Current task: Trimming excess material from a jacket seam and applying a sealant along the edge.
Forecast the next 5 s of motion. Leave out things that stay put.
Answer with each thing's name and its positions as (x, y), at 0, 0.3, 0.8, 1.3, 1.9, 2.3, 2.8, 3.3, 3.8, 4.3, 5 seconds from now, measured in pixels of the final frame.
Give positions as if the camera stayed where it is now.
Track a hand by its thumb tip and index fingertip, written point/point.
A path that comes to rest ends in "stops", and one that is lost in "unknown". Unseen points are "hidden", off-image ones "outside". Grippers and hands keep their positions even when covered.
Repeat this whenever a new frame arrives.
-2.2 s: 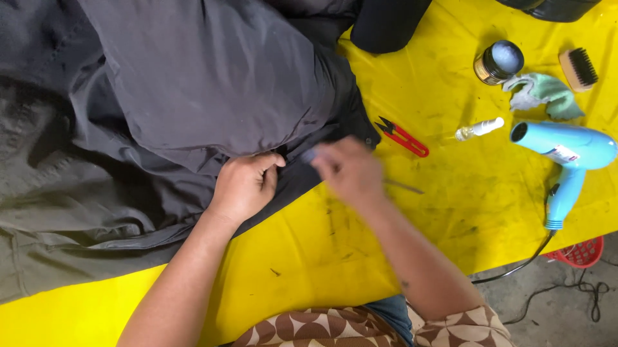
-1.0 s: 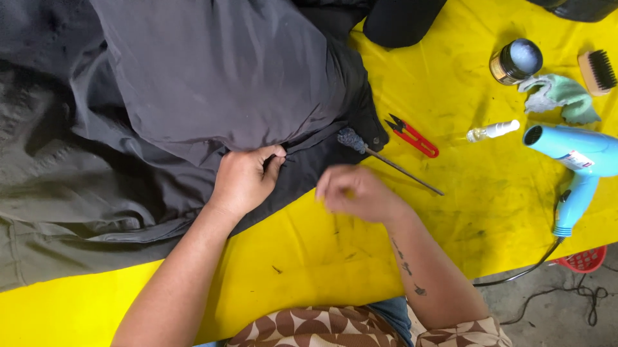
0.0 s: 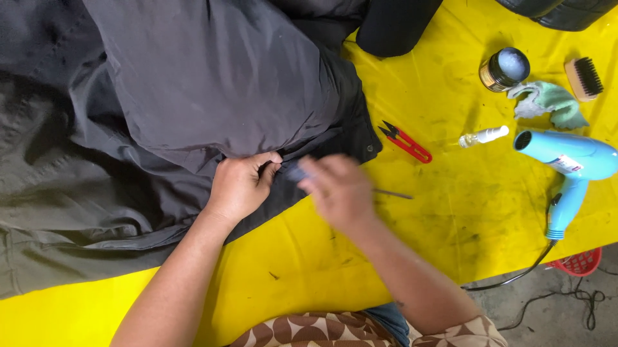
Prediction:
cloth-tipped applicator stick: (343, 184) (373, 166) (377, 164) (350, 176) (341, 166) (332, 182) (335, 174) (352, 164) (358, 160) (392, 151) (370, 156)
dark gray jacket: (183, 133) (188, 133) (256, 114) (242, 100) (164, 118) (164, 119) (168, 120) (167, 118) (162, 123) (166, 114) (163, 120)
left hand: (274, 165)/(277, 158) (277, 165)/(278, 160) (263, 159)/(267, 153) (265, 159)/(270, 154) (265, 159)/(271, 156) (269, 159)/(275, 155) (270, 162)/(272, 156) (269, 157)/(271, 153) (271, 158)/(272, 157) (280, 169)/(276, 154) (275, 159)/(273, 153)
right hand: (304, 183)/(303, 161) (331, 152)/(334, 136) (333, 151)/(331, 142) (299, 170)/(302, 162) (292, 160)/(297, 154) (283, 181)/(287, 170) (289, 168)/(294, 158) (307, 148)/(315, 141) (316, 144)/(325, 137) (361, 127)/(368, 122) (327, 137)/(336, 127)

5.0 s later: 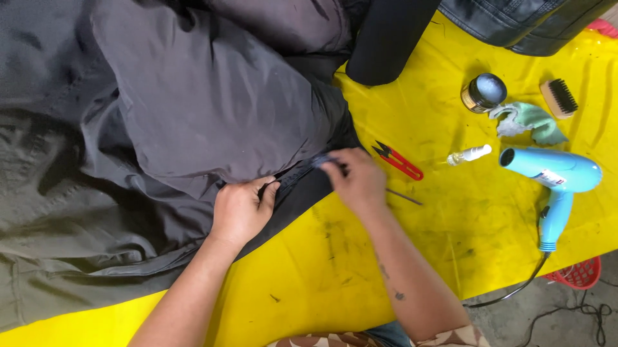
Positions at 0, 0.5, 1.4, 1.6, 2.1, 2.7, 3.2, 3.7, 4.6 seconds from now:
cloth-tipped applicator stick: (363, 179) (368, 179) (343, 189) (362, 179) (340, 193) (340, 192) (338, 193) (338, 193) (380, 158)
dark gray jacket: (169, 152) (171, 154) (157, 156) (153, 150) (160, 176) (159, 188) (153, 189) (147, 186) (187, 156)
left hand: (273, 185)/(271, 179) (269, 183)/(272, 179) (263, 180)/(271, 175) (213, 198)/(216, 188) (203, 267)/(184, 237) (208, 231)/(214, 234) (206, 230)/(210, 232) (204, 229)/(208, 235) (281, 197)/(294, 181)
right hand: (323, 163)/(331, 154) (329, 161)/(336, 154) (303, 177)/(309, 168) (329, 164)/(336, 154) (305, 185)/(309, 173) (311, 180)/(316, 171) (309, 180)/(313, 173) (308, 181)/(312, 174) (345, 135)/(351, 133)

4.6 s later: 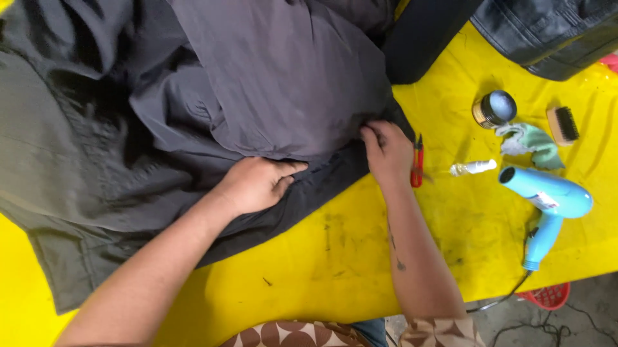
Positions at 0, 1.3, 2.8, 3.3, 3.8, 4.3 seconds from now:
cloth-tipped applicator stick: (394, 154) (354, 189) (370, 180) (352, 190) (369, 187) (372, 188)
left hand: (291, 179)/(306, 165) (291, 173)/(301, 163) (290, 182)/(289, 179) stops
right hand: (363, 126)/(368, 125) (316, 184)/(318, 171) (334, 169)/(341, 162) (316, 189)/(316, 176) (334, 175)/(340, 166) (340, 173)/(345, 165)

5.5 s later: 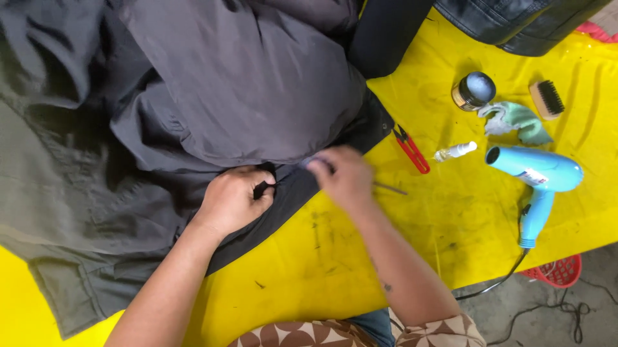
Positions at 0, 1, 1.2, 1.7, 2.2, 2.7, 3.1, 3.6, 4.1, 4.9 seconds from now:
cloth-tipped applicator stick: (351, 176) (380, 169) (379, 170) (378, 173) (378, 172) (384, 167) (382, 173) (376, 172) (410, 166) (539, 104)
dark gray jacket: (179, 143) (155, 171) (153, 176) (150, 180) (152, 177) (166, 184) (153, 188) (179, 176) (191, 134) (191, 134)
left hand: (270, 191)/(273, 179) (209, 245)/(195, 230) (196, 235)/(194, 238) (185, 229)/(186, 236) (192, 233)/(189, 234) (194, 227)/(186, 234) (193, 229)/(189, 236) (195, 229)/(198, 228) (219, 245)/(211, 226) (220, 241)/(210, 225)
right hand: (310, 163)/(319, 154) (348, 148)/(356, 143) (348, 148)/(355, 143) (347, 153)/(354, 147) (349, 151)/(356, 144) (353, 147)/(358, 141) (348, 153)/(355, 145) (344, 155)/(353, 146) (371, 151)/(379, 139) (503, 85)/(503, 78)

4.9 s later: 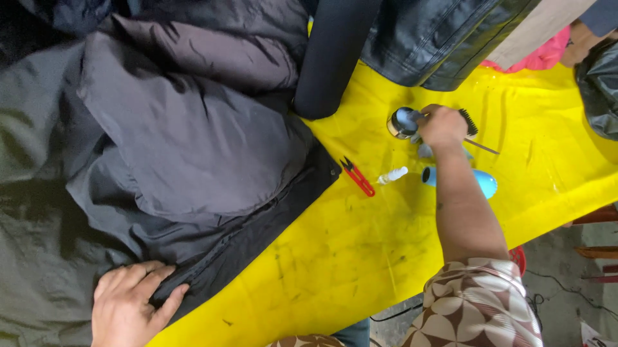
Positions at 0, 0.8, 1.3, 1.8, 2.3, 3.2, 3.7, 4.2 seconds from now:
cloth-tipped applicator stick: (450, 133) (438, 133) (438, 136) (434, 124) (436, 128) (437, 138) (433, 136) (421, 136)
right hand: (421, 120)/(421, 113) (412, 121)/(410, 114) (412, 123)/(410, 117) (416, 116)/(420, 108) (416, 118)/(420, 111) (412, 123)/(409, 119) (416, 121)/(412, 118) (406, 133)/(407, 123)

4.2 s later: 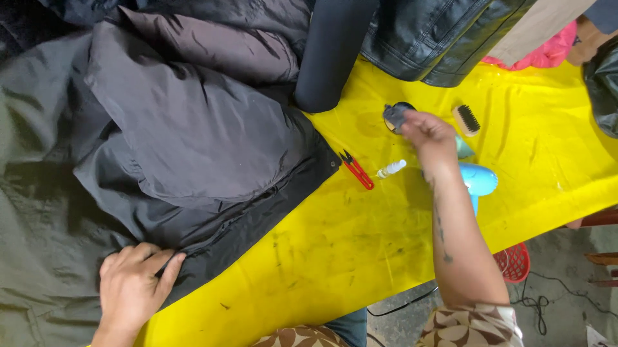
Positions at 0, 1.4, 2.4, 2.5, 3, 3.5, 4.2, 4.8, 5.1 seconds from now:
cloth-tipped applicator stick: (417, 128) (293, 257) (320, 228) (333, 215) (317, 220) (312, 224) (294, 248) (310, 223) (286, 253)
dark gray jacket: (148, 178) (166, 200) (165, 197) stops
left hand: (182, 257)/(173, 258) (236, 230)/(242, 218) (234, 230)/(243, 216) (236, 230)/(245, 216) (236, 230)/(242, 218) stops
right hand: (403, 125)/(404, 115) (267, 265)/(260, 258) (289, 223)/(288, 215) (302, 204)/(304, 193) (287, 209)/(283, 200) (283, 216)/(276, 210) (258, 245)/(254, 238) (273, 218)/(275, 208) (246, 258)/(239, 247)

